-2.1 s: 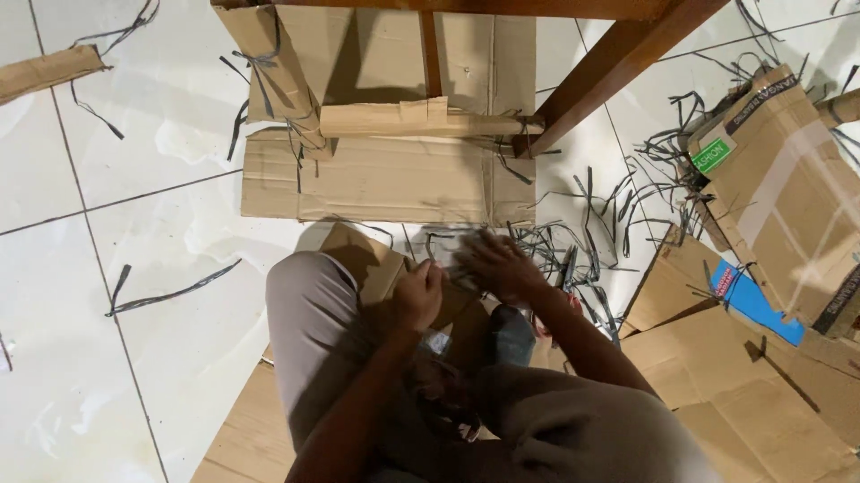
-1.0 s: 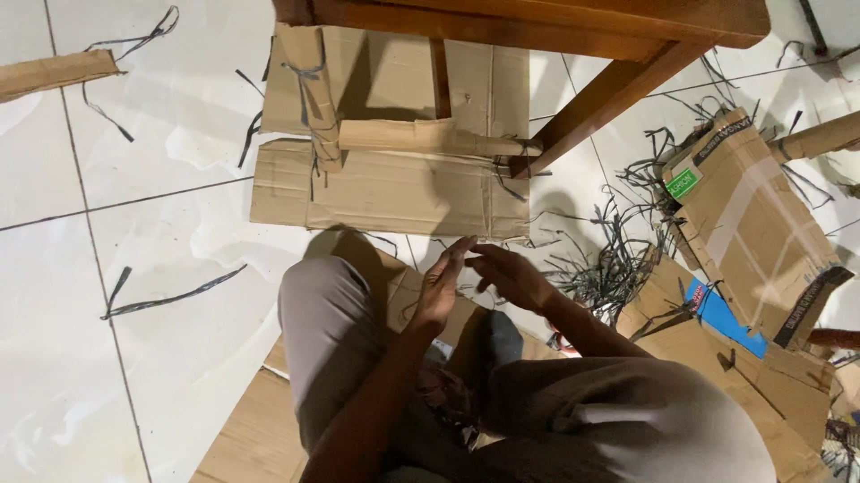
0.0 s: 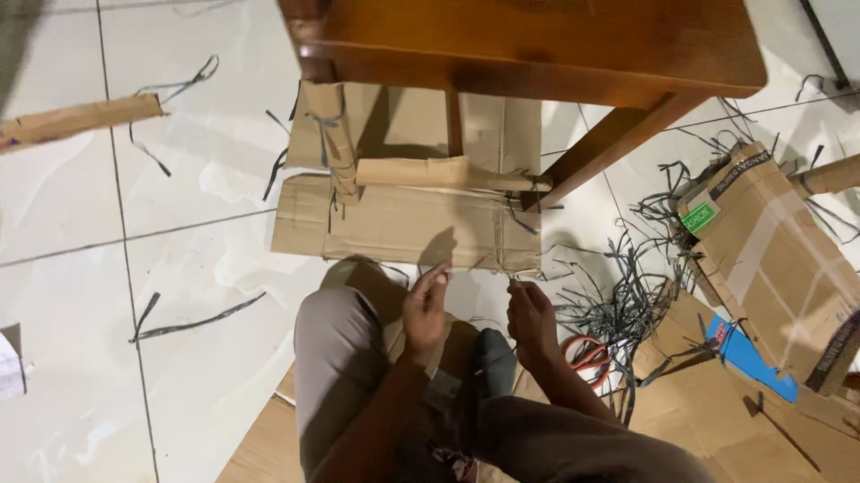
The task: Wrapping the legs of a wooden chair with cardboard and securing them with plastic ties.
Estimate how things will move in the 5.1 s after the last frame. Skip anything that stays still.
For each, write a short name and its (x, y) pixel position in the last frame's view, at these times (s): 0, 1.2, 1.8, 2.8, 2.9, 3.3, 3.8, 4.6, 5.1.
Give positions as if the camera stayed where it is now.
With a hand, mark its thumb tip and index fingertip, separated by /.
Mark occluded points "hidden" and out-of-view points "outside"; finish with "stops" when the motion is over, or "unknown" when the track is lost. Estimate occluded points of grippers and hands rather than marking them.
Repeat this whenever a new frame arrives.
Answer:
thin black plastic tie: (481, 271) (484, 202) (486, 174) (489, 184) (491, 186) (498, 178) (502, 171) (495, 175) (506, 166)
folded cardboard strip: (437, 174) (442, 176) (450, 174) (461, 165) stops
left hand: (443, 276)/(447, 262) (472, 191)/(468, 177) (475, 196)/(479, 170) (502, 162)/(494, 160) (501, 167)/(496, 168) (505, 167)/(506, 166) (503, 173)/(503, 170) (495, 167)/(502, 164) (496, 167)/(492, 165)
right hand: (513, 283)/(506, 292) (492, 214)/(488, 216) (490, 173)/(479, 184) (484, 203)/(479, 196) (487, 201)/(486, 193) (494, 199)/(493, 191) (510, 175)/(504, 174) (497, 182)/(496, 181) (504, 170)/(498, 177)

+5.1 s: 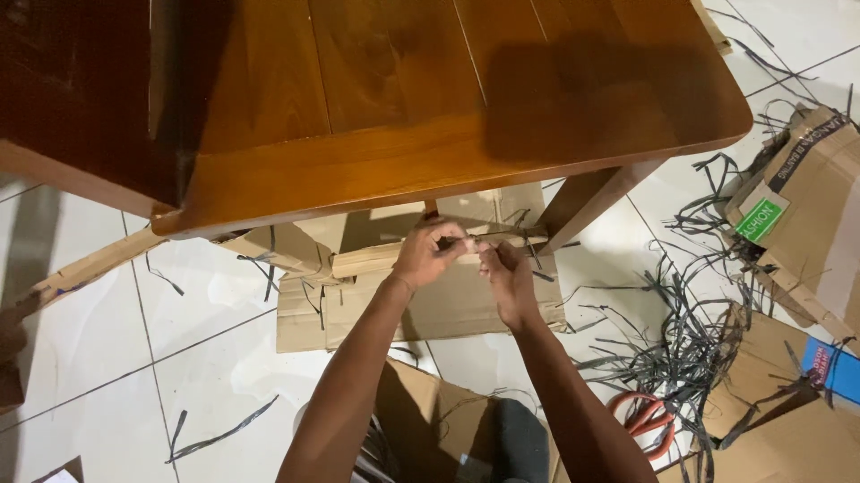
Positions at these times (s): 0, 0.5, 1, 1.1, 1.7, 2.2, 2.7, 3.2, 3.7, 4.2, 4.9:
thin black plastic tie: (481, 237) (470, 248) (474, 249) (474, 252) (475, 252) (471, 251) (474, 253) (472, 253) (473, 248) (473, 260) (472, 260)
left hand: (469, 243)/(464, 241) (455, 215)/(452, 226) (475, 220)/(470, 228) (482, 221)/(477, 225) (483, 214)/(474, 224) (457, 240)/(444, 224) (469, 241)/(468, 237) stops
right hand: (480, 242)/(478, 249) (481, 265)/(479, 265) (479, 271)/(471, 259) (478, 269)/(471, 262) (482, 274)/(474, 277) (482, 278)/(471, 275) (488, 277)/(474, 271) (485, 277)/(470, 277) (486, 267)/(473, 270) (481, 284)/(471, 287) (480, 291)/(472, 295)

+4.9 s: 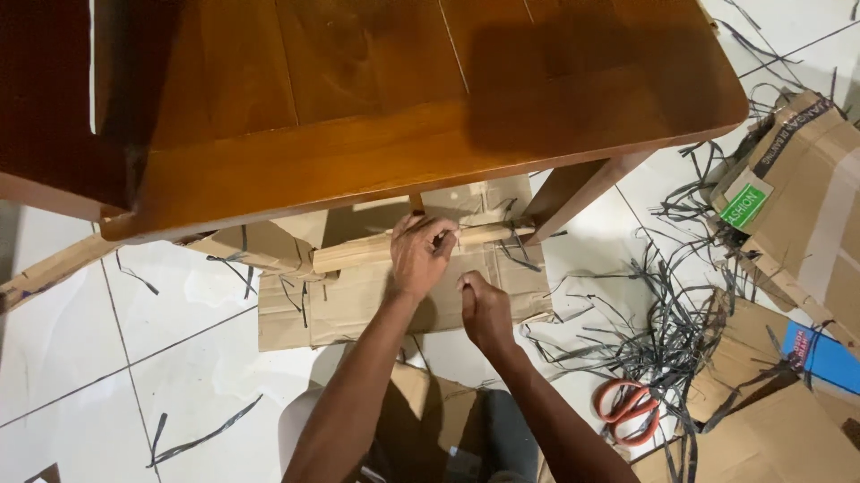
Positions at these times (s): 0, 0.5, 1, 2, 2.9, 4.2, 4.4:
thin black plastic tie: (460, 255) (460, 257) (460, 247) (463, 242) (462, 242) (458, 236) (457, 237)
left hand: (453, 234)/(457, 230) (454, 236)/(454, 232) (457, 235)/(457, 234) (458, 239)/(458, 236) (455, 242)/(453, 238) (450, 247)/(450, 246) (449, 246)/(449, 246)
right hand: (469, 286)/(460, 291) (465, 289)/(459, 290) (476, 269)/(470, 252) (465, 255)/(458, 252) (461, 247)/(461, 247) stops

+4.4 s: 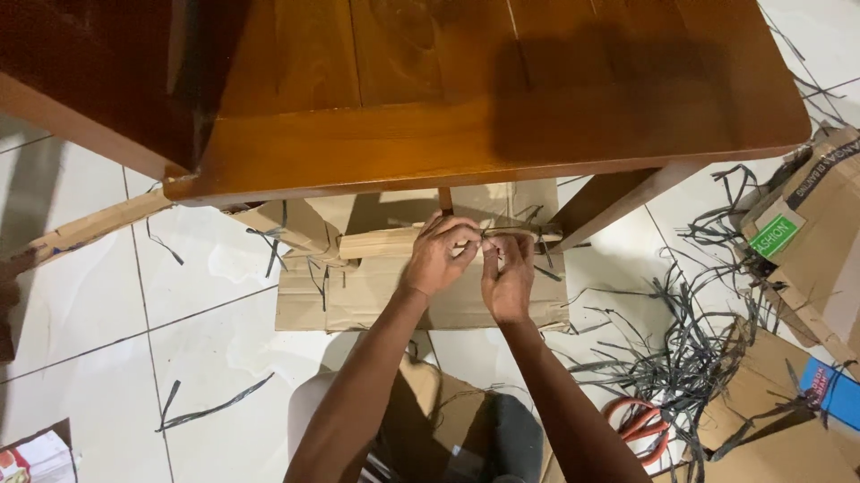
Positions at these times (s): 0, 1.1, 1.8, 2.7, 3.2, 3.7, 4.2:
thin black plastic tie: (484, 233) (487, 248) (489, 255) (486, 243) stops
left hand: (476, 241)/(476, 241) (474, 238)/(473, 235) (478, 236)/(471, 236) (416, 273)/(418, 240) (431, 254)/(417, 212) (429, 253)/(413, 231) (424, 256)/(411, 241)
right hand: (487, 241)/(490, 243) (488, 276)/(483, 270) (492, 284)/(483, 280) (453, 397)/(452, 391) (455, 396)/(458, 394) (453, 396)/(456, 389) (491, 364)/(485, 345)

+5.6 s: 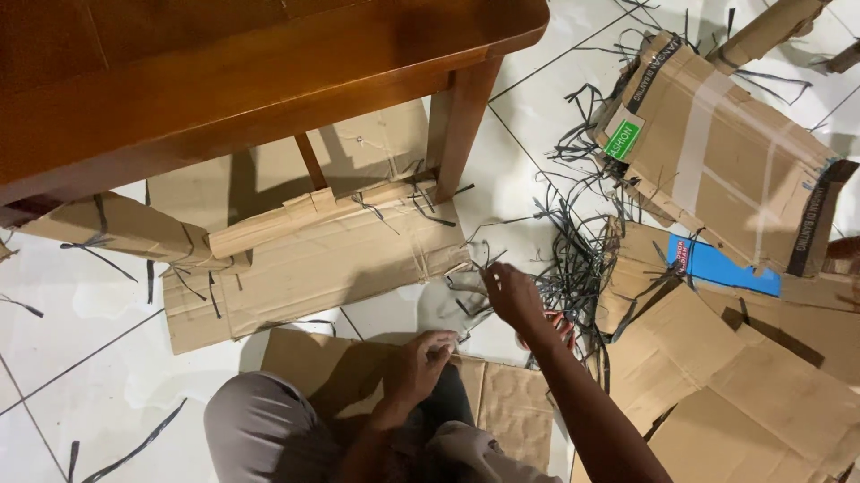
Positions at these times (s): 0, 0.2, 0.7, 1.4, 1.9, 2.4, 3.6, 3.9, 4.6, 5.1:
wide black plastic tie: hidden hidden hidden hidden (498, 285) (483, 261) (339, 289) (311, 319) (337, 273) (336, 243)
left hand: (449, 346)/(455, 337) (449, 346)/(455, 336) (452, 342)/(460, 336) (464, 344)/(470, 332) (483, 343)/(485, 330) (466, 312)/(447, 277) (318, 325)/(328, 328) (294, 325)/(303, 324) (306, 230)/(295, 207) (308, 234)/(295, 213)
right hand: (484, 273)/(485, 280) (481, 264)/(472, 250) (500, 277)/(485, 259) (522, 315)/(515, 309) (499, 291)/(500, 285) (488, 258)/(485, 266) (367, 238)/(370, 241) (315, 301)/(305, 273) (352, 275)/(351, 286) (341, 240)/(339, 243)

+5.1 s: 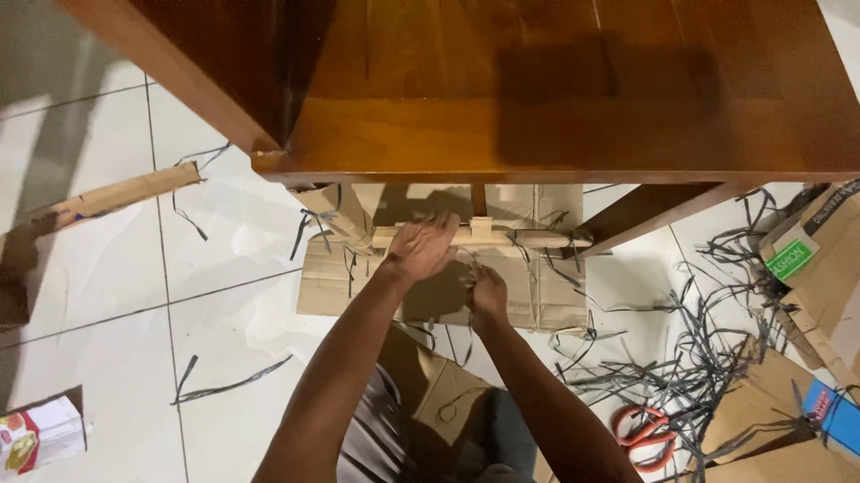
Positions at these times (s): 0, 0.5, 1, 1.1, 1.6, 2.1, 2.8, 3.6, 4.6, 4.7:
wide black plastic tie: (468, 266) (451, 270) (452, 244) (451, 244) (460, 233) (461, 230) (461, 227) (459, 238) stops
left hand: (454, 252)/(450, 229) (452, 231)/(451, 208) (450, 234)/(445, 211) (454, 231)/(452, 217) (456, 219)/(456, 221) (454, 225)/(453, 226) (448, 225)/(446, 233) (453, 222)/(447, 226) (459, 215)/(458, 218) (459, 215)/(458, 218)
right hand: (475, 265)/(469, 266) (462, 248)/(457, 248) (461, 230)/(454, 239) (461, 231)/(455, 240) (461, 227)/(454, 243) (468, 236)/(464, 243) (463, 220)/(469, 212) (452, 248)/(455, 248) (478, 257)/(475, 273) (478, 257)/(476, 274)

